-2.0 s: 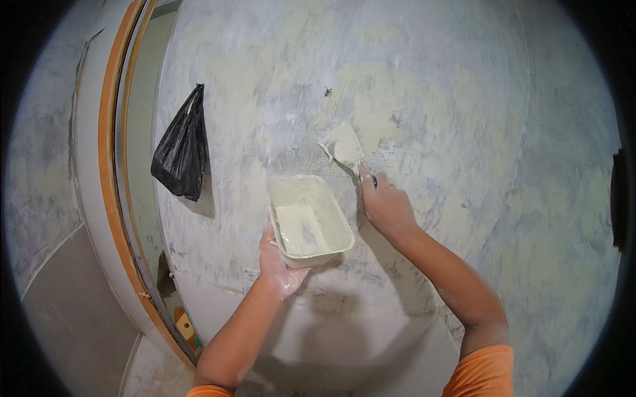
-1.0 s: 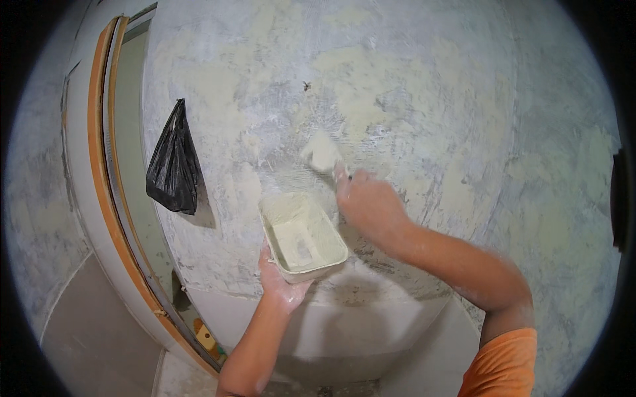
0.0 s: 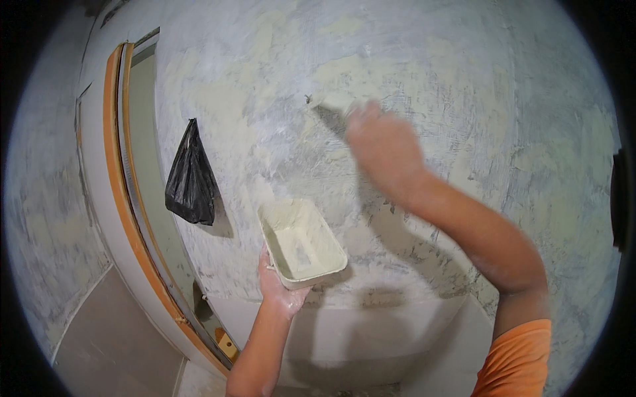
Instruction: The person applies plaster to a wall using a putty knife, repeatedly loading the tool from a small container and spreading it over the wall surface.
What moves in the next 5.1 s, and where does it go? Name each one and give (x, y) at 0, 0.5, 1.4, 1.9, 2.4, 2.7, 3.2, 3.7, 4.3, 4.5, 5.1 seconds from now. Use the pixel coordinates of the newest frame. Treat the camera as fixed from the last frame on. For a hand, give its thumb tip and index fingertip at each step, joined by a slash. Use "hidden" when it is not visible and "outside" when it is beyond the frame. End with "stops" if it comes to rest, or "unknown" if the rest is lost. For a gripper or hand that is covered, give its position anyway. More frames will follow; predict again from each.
white plastic plaster container: (301, 242) (274, 255) (267, 302) (275, 309) (278, 305) (278, 311) (283, 299) (286, 306) (296, 311) (290, 311) (291, 320)
putty knife with red and black handle: (343, 115) (320, 139) (255, 287) (258, 281) (273, 299) (269, 287) (275, 299) (285, 308) (297, 320) (295, 332) (300, 333)
left hand: (273, 244)/(296, 230) (245, 255)/(264, 240) (234, 297)/(255, 285) (243, 302)/(264, 292) (250, 301)/(270, 292) (246, 305)/(268, 292) (257, 304)/(276, 294) (259, 306)/(281, 295) (265, 310)/(286, 299) (260, 310)/(280, 299) (262, 315)/(279, 304)
right hand: (368, 135)/(365, 123) (338, 172)/(338, 155) (278, 305)/(282, 300) (287, 297)/(286, 287) (306, 319)/(297, 305) (304, 308)/(300, 293) (299, 326)/(293, 308) (302, 329)/(301, 317) (314, 341)/(314, 329) (313, 348)/(313, 335) (320, 344)/(318, 349)

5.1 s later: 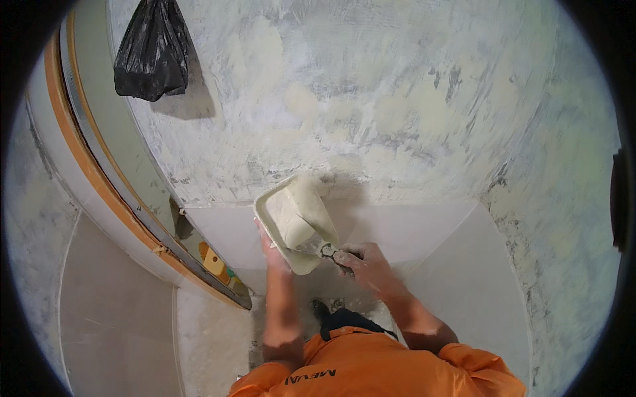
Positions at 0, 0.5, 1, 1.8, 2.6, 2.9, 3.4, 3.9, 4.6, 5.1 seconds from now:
white plastic plaster container: (294, 223) (345, 161) (346, 76) (288, 94) (277, 116) (287, 123) (280, 145) (318, 171) (270, 223) (286, 223)
putty knife with red and black handle: (311, 241) (372, 113) outside (371, 19) (359, 75) outside (345, 18) (370, 108) (312, 239) (305, 239)
left hand: (258, 221)/(277, 204) (297, 149)/(334, 145) (293, 77)/(330, 64) (247, 105)/(274, 84) (241, 127)/(266, 105) (249, 132)/(275, 108) (241, 157)/(266, 133) (273, 179)/(296, 159) (225, 232)/(244, 205) unknown
right hand: (339, 254)/(335, 260) (421, 142)/(403, 145) (409, 2)/outside (395, 71)/(392, 42) (401, 116)/(398, 101) (382, 12)/outside (374, 41)/(380, 40) (385, 133)/(380, 153) (356, 247)/(349, 239) (342, 244)/(330, 244)

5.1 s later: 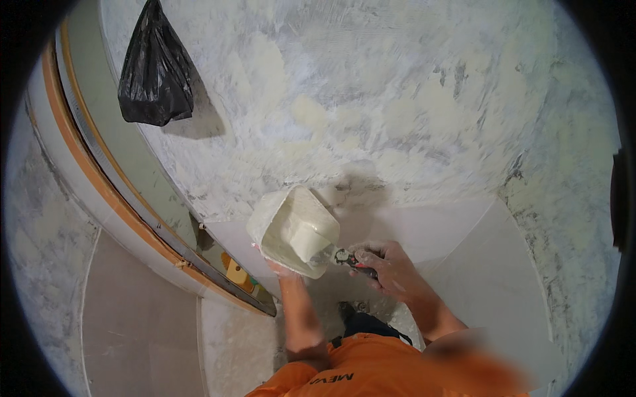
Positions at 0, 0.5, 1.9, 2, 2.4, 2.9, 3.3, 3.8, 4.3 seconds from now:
white plastic plaster container: (304, 233) (320, 232) (340, 104) (344, 99) (313, 58) (303, 95) (312, 135) (320, 129) (313, 137)
putty knife with red and black handle: (323, 249) (339, 238) (360, 59) (350, 27) outside outside outside outside outside
right hand: (360, 252)/(348, 252) (372, 245)/(361, 250) (432, 44)/(416, 29) (423, 22)/(413, 12) outside (380, 31)/outside (336, 18)/outside (358, 6)/outside outside

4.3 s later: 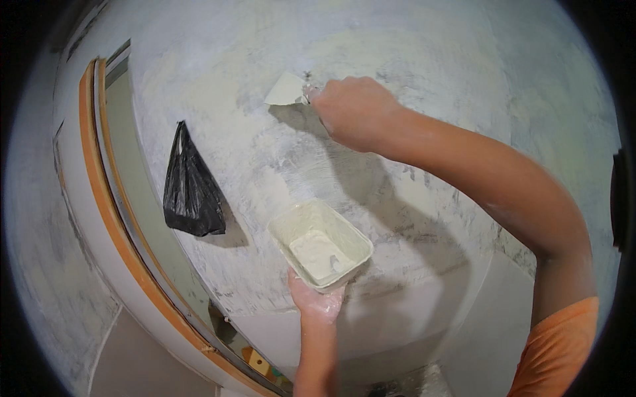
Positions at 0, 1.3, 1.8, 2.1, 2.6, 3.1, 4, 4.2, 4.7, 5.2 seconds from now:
white plastic plaster container: (319, 244) (322, 280) (337, 281) (340, 281) (342, 289) (349, 307) (337, 297) (340, 265) (329, 200) (312, 191)
putty knife with red and black handle: (292, 92) (305, 156) (296, 165) (346, 185) (373, 269) (383, 316) (356, 279) (349, 239) (323, 134) (285, 101)
left hand: (294, 254)/(310, 233) (294, 296)/(307, 275) (304, 296)/(316, 277) (308, 293)/(320, 275) (305, 300)/(322, 281) (313, 315)/(334, 294) (316, 310)/(316, 290) (306, 281)/(318, 254) (287, 210)/(310, 187) (271, 203)/(295, 179)
right hand: (340, 117)/(331, 106) (342, 188)/(333, 169) (328, 174)/(345, 183) (370, 193)/(381, 214) (404, 281)/(403, 281) (415, 315)/(411, 309) (390, 299)/(383, 301) (385, 255)/(378, 250) (383, 137)/(356, 125) (338, 104)/(312, 95)

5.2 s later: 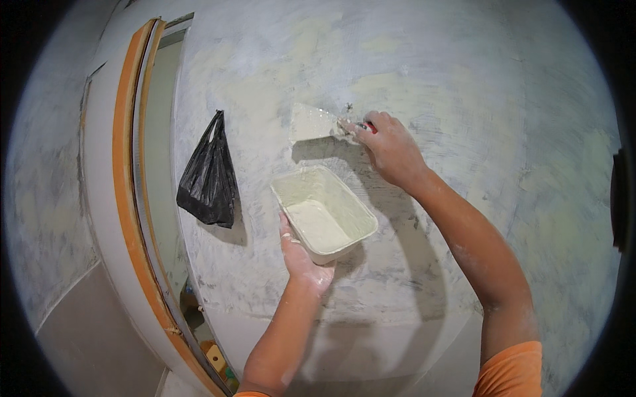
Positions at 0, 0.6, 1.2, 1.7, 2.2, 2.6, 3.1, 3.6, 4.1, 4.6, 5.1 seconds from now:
white plastic plaster container: (323, 213) (301, 226) (284, 255) (299, 296) (287, 296) (297, 303) (306, 310) (327, 312) (332, 312) (321, 310) (328, 315)
putty knife with red and black handle: (322, 124) (347, 134) (321, 181) (319, 221) (302, 244) (325, 229) (330, 227) (346, 166) (339, 243) (348, 155) (345, 235)
left hand: (283, 213)/(310, 198) (260, 224)/(286, 211) (248, 255)/(273, 242) (273, 296)/(291, 282) (263, 298)/(280, 283) (268, 304)/(286, 291) (277, 308)/(297, 297) (305, 308)/(317, 296) (305, 312)/(321, 300) (297, 311)/(310, 299) (298, 312)/(317, 302)
right hand: (368, 141)/(348, 126) (382, 169)/(366, 144) (345, 211)/(338, 191) (344, 254)/(336, 228) (318, 270)/(313, 254) (347, 269)/(342, 245) (358, 234)/(366, 223) (380, 153)/(402, 139) (359, 223)/(369, 211) (372, 139)/(385, 128) (383, 226)/(387, 224)

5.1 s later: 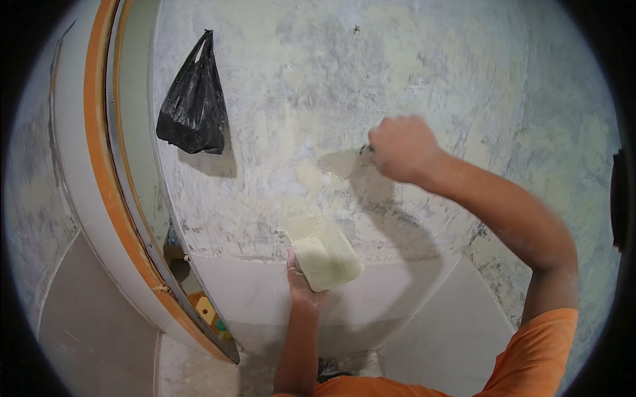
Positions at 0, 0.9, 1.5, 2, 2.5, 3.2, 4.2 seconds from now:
white plastic plaster container: (324, 252) (323, 257) (319, 260) (305, 261) (298, 267) (300, 265) (294, 257)
putty knife with red and black handle: (347, 161) (370, 135) (369, 133) (362, 225) (344, 241) (396, 208) (396, 178)
left hand: (292, 251)/(311, 238) (292, 258)/(310, 246) (288, 260)/(305, 247) (273, 263)/(291, 249) (271, 268)/(284, 256) (271, 264)/(286, 249) (264, 258)/(279, 242)
right hand: (389, 152)/(392, 150) (399, 140)/(412, 138) (397, 150)/(413, 149) (382, 241)/(387, 237) (363, 255)/(364, 253) (401, 233)/(390, 236) (409, 202)/(404, 221)

